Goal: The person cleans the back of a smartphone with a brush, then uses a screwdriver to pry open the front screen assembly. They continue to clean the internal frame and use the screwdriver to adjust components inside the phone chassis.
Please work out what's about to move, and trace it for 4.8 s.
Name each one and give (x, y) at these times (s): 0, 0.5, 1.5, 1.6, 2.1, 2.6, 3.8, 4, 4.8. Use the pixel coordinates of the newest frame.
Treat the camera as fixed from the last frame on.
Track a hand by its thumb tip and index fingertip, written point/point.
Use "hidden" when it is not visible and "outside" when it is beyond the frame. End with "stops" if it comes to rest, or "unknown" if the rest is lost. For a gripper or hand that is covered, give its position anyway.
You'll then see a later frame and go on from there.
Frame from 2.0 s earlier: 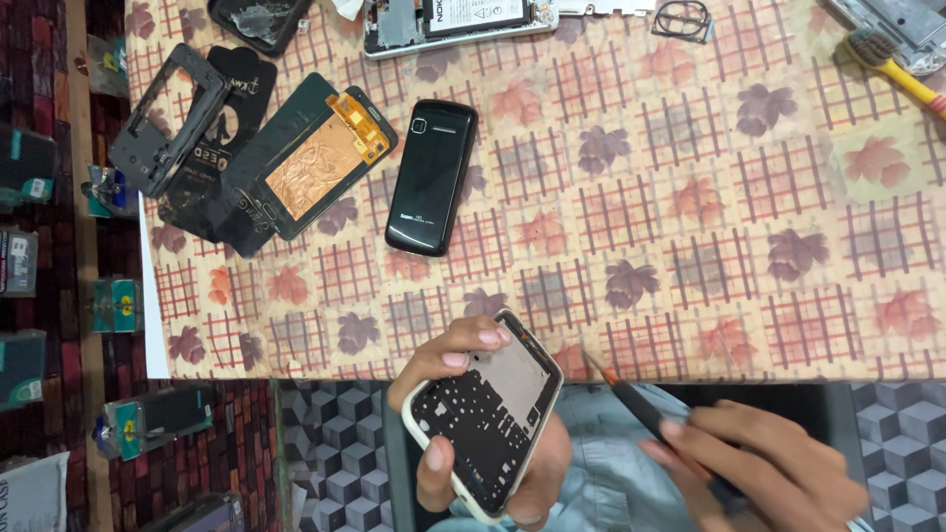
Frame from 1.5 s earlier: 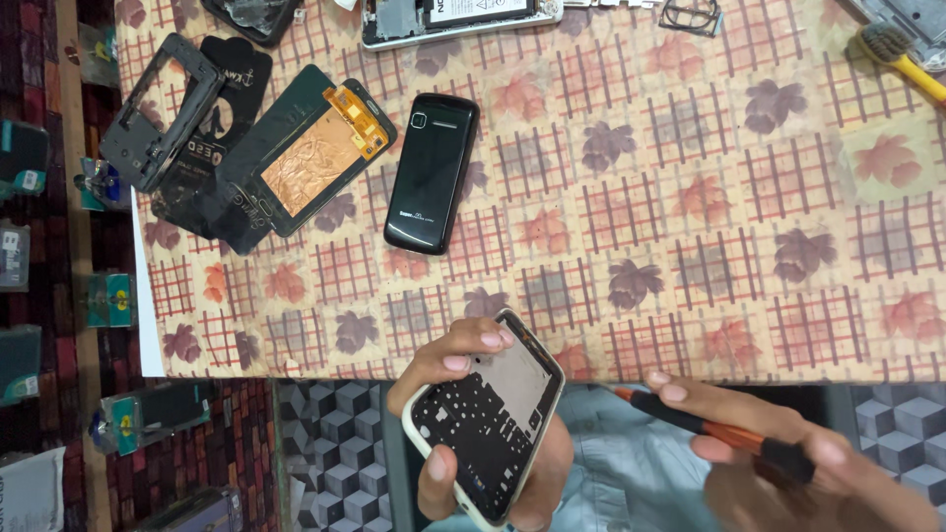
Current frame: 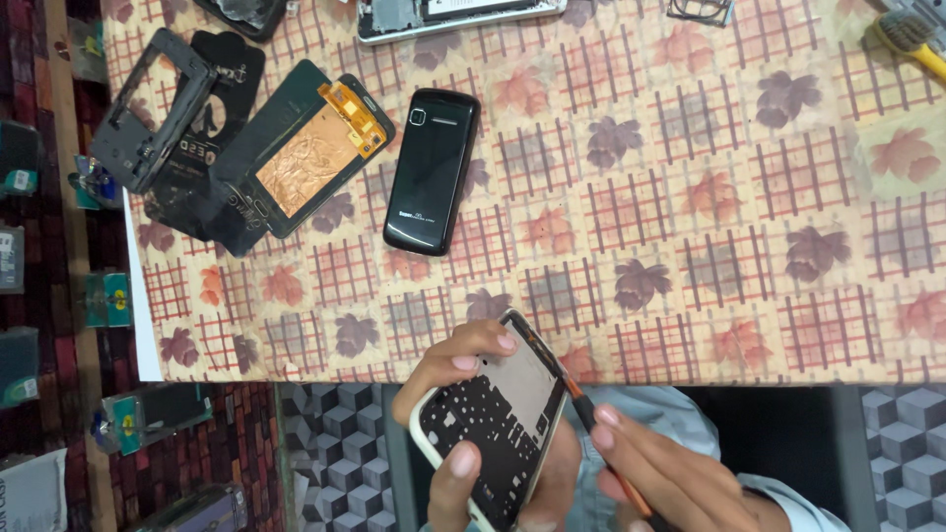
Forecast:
white-rimmed smartphone with exposed black and silver interior: (489, 418) (500, 412) (507, 408) (506, 411) (505, 408) (511, 405) (505, 411) (507, 406) (507, 414)
orange and black screwdriver: (609, 451) (610, 451) (601, 439) (609, 444) (604, 448) (600, 444) (604, 449) (598, 436) (597, 418)
left hand: (547, 464)/(472, 435) (505, 493)/(438, 430) (491, 405)/(480, 329) (485, 418)/(481, 341) (526, 529)/(450, 461) (547, 477)/(463, 423) (491, 409)/(483, 336) (532, 526)/(442, 471) (485, 427)/(477, 351)
right hand: (612, 470)/(618, 421) (610, 467)/(612, 435) (615, 464)/(612, 455) (621, 452)/(620, 418) (615, 464)/(621, 435) (625, 480)/(627, 465) (619, 482)/(621, 474) (635, 472)/(631, 462) (622, 428)/(615, 431)

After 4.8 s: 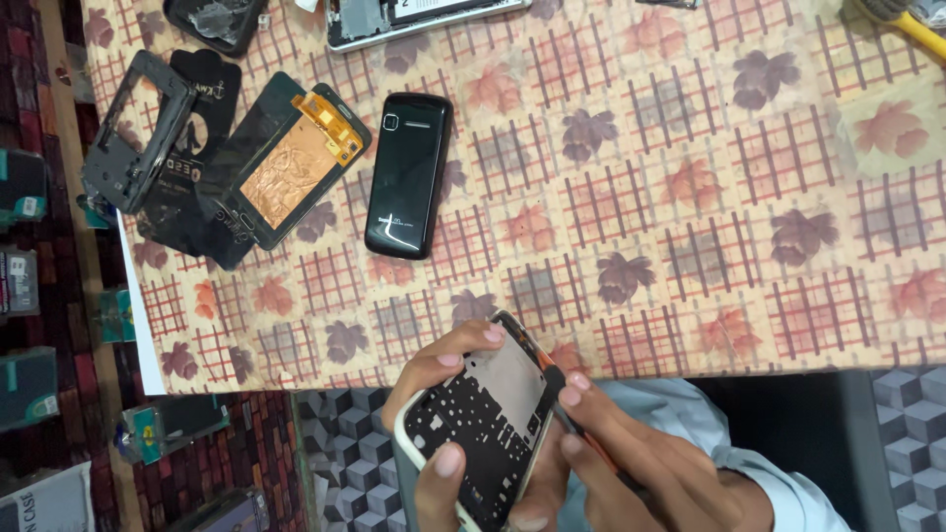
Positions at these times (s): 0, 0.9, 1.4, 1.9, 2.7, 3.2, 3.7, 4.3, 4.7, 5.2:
white-rimmed smartphone with exposed black and silver interior: (479, 420) (435, 503) outside outside (472, 514) (418, 478) (373, 473) (401, 497) (393, 502) (436, 489)
orange and black screwdriver: (576, 417) (765, 271) (746, 214) (754, 224) stops
yellow and pink toothbrush: (911, 30) (911, 30) (911, 30) (911, 30) (911, 30) (911, 30) (699, 271) (564, 426) (585, 462) (563, 440)
left hand: (453, 436)/(450, 355) outside/(421, 454) outside/(484, 522) outside/(512, 461) outside/(492, 494) outside/(337, 443) outside/(288, 519) outside outside outside
right hand: (604, 425)/(595, 430) (777, 310)/(797, 307) (745, 242)/(767, 220) outside/(583, 503) (585, 483)/(582, 480) (843, 295)/(858, 292) unknown

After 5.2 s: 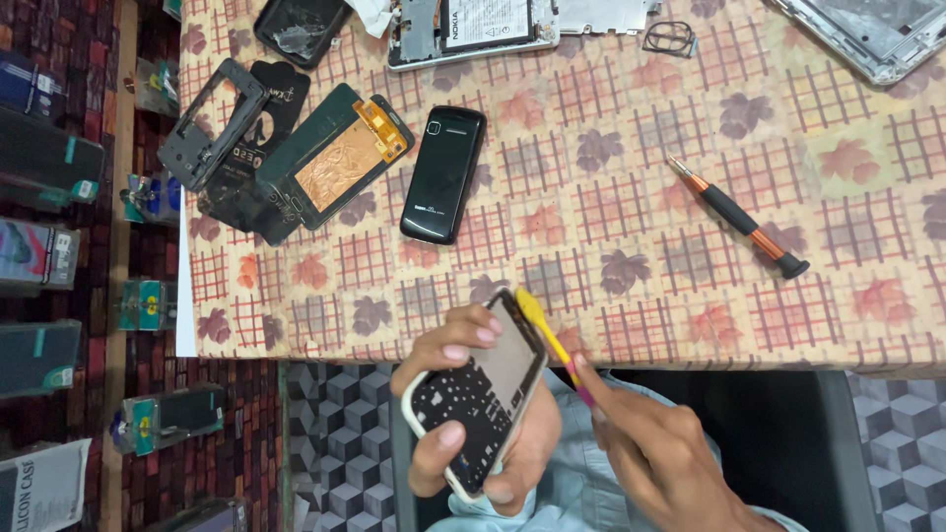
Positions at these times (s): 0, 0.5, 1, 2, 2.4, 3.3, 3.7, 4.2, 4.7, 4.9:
white-rimmed smartphone with exposed black and silver interior: (476, 392) (457, 389) (459, 386) (476, 335) (482, 337) (527, 403) (541, 414) (555, 395) (481, 354) (510, 359)
yellow and pink toothbrush: (578, 384) (569, 391) (562, 369) (594, 392) (579, 380) (648, 356) (651, 369) (602, 385) (573, 450) (538, 426)
left hand: (478, 503)/(438, 439) (459, 504)/(414, 431) (429, 480)/(401, 408) (382, 304)/(428, 234) (391, 308)/(439, 236) (465, 333)/(564, 272) (470, 318)/(595, 296) (458, 323)/(574, 275) (364, 362)/(414, 274) (388, 358)/(454, 286)
right hand: (605, 433)/(583, 361) (596, 434)/(573, 365) (591, 424)/(568, 349) (636, 428)/(601, 367) (623, 415)/(591, 357) (755, 386)/(672, 341) (768, 392)/(686, 352) (699, 415)/(621, 367) (649, 461)/(581, 418) (635, 447)/(566, 402)

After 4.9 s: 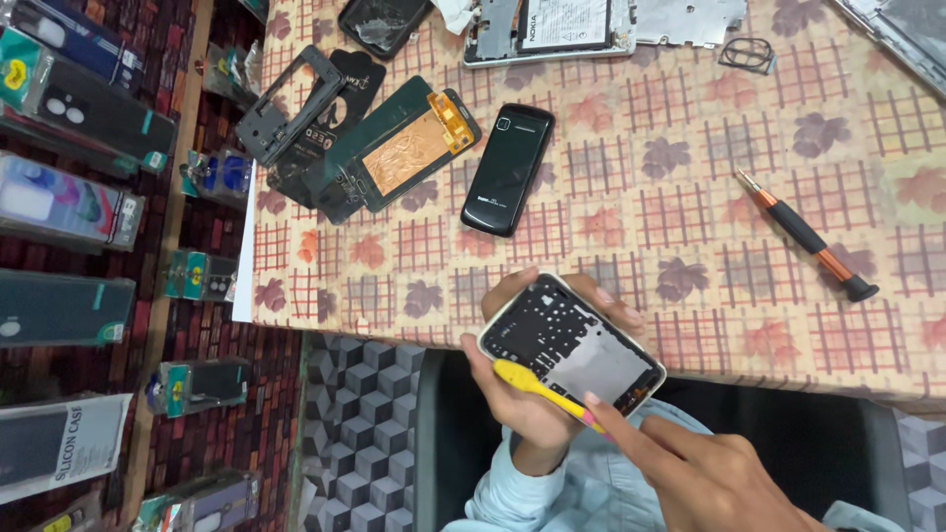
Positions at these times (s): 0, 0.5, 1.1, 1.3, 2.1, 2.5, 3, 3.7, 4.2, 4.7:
white-rimmed smartphone with exposed black and silver interior: (572, 352) (523, 351) (506, 345) (513, 341) (468, 334) (460, 336) (534, 360) (637, 500) (616, 473) (623, 392)
yellow and pink toothbrush: (594, 421) (633, 445) (665, 448) (698, 462) outside outside outside stops
left hand: (450, 338)/(524, 275) (416, 347)/(477, 283) (409, 337)/(469, 276) (401, 335)/(460, 272) (395, 368)/(407, 278) (399, 361)/(413, 277) (490, 398)/(486, 292) (548, 514)/(549, 505) (504, 504)/(497, 483) (585, 467)/(562, 407)
right hand: (672, 463)/(608, 408) (694, 471)/(639, 423) (723, 475)/(677, 434) (771, 480)/(732, 445) outside outside (607, 428)/(589, 343) outside/(739, 478) (760, 515)/(728, 455) (684, 440)/(674, 340)

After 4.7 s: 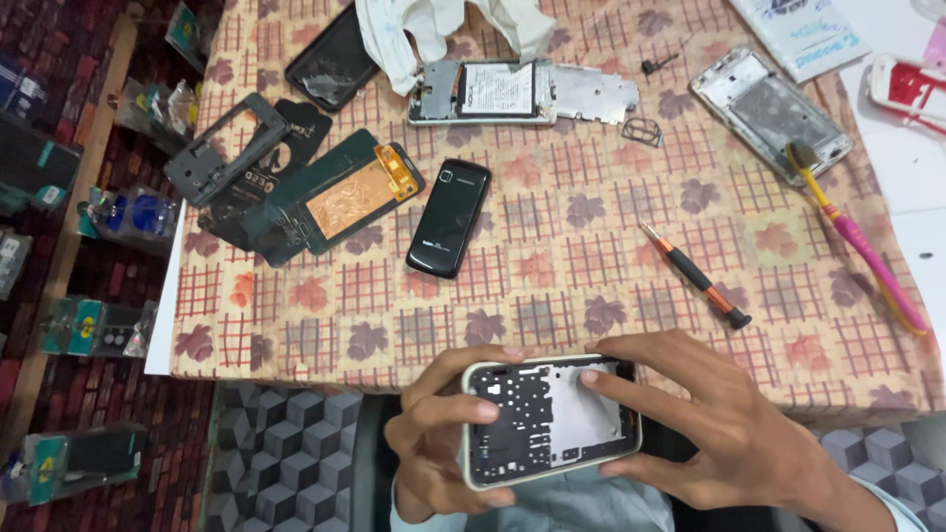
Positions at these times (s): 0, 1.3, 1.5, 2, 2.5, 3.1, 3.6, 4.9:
white-rimmed smartphone with exposed black and silver interior: (551, 420) (600, 162) (585, 181) stops
silver Nokia phone chassis: (482, 93) (482, 93) (482, 93) (458, 96) (530, 38) (545, 150) (452, 344) (468, 341)
Nokia battery with white label: (497, 89) (497, 89) (497, 89) (474, 91) hidden hidden (472, 362) (486, 368)
left hand: (519, 502)/(497, 441) (492, 348)/(472, 311) (489, 347)/(469, 311) (481, 345)/(460, 311) (479, 347)/(460, 314) (518, 357)/(461, 276) (348, 392)/(383, 262) (351, 352)/(426, 255)
right hand: (606, 467)/(592, 372) (627, 180)/(636, 102) (523, 140)/(508, 74) (472, 128)/(465, 79) (555, 3)/(505, 26) (570, 172)/(528, 156) (490, 415)/(475, 328) (508, 405)/(466, 363)

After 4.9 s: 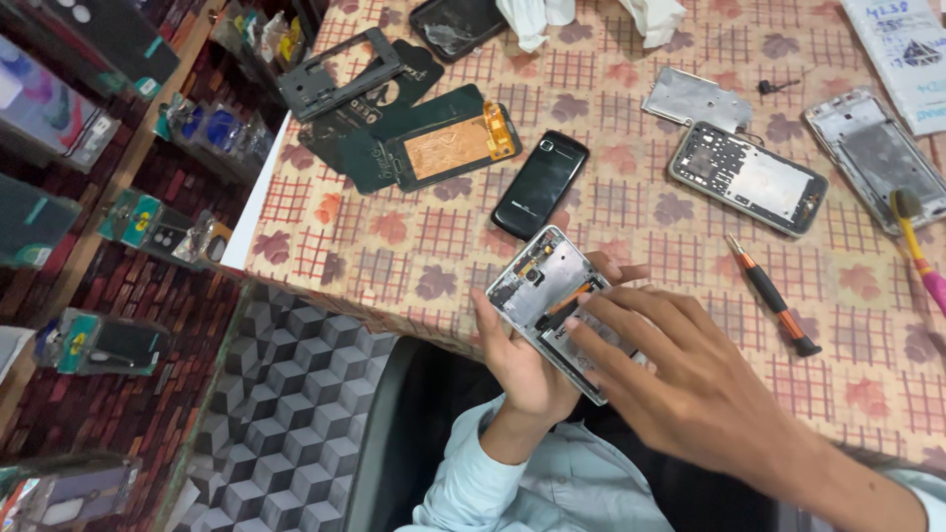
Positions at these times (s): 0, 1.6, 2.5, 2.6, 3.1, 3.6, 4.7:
orange and black screwdriver: (772, 294) (772, 294) (772, 294) (772, 294) (772, 294) (778, 309) (832, 423)
silver Nokia phone chassis: (569, 313) (583, 333) (535, 307) (533, 308) (536, 313) (568, 315) (563, 304)
Nokia battery with white label: (599, 337) hidden (661, 95) (657, 96) (674, 118) stops
left hand: (464, 289)/(559, 217) (470, 263)/(600, 234) (417, 284)/(507, 218) (416, 286)/(504, 219) (411, 291)/(505, 224) (431, 283)/(533, 217) (466, 377)/(469, 267)

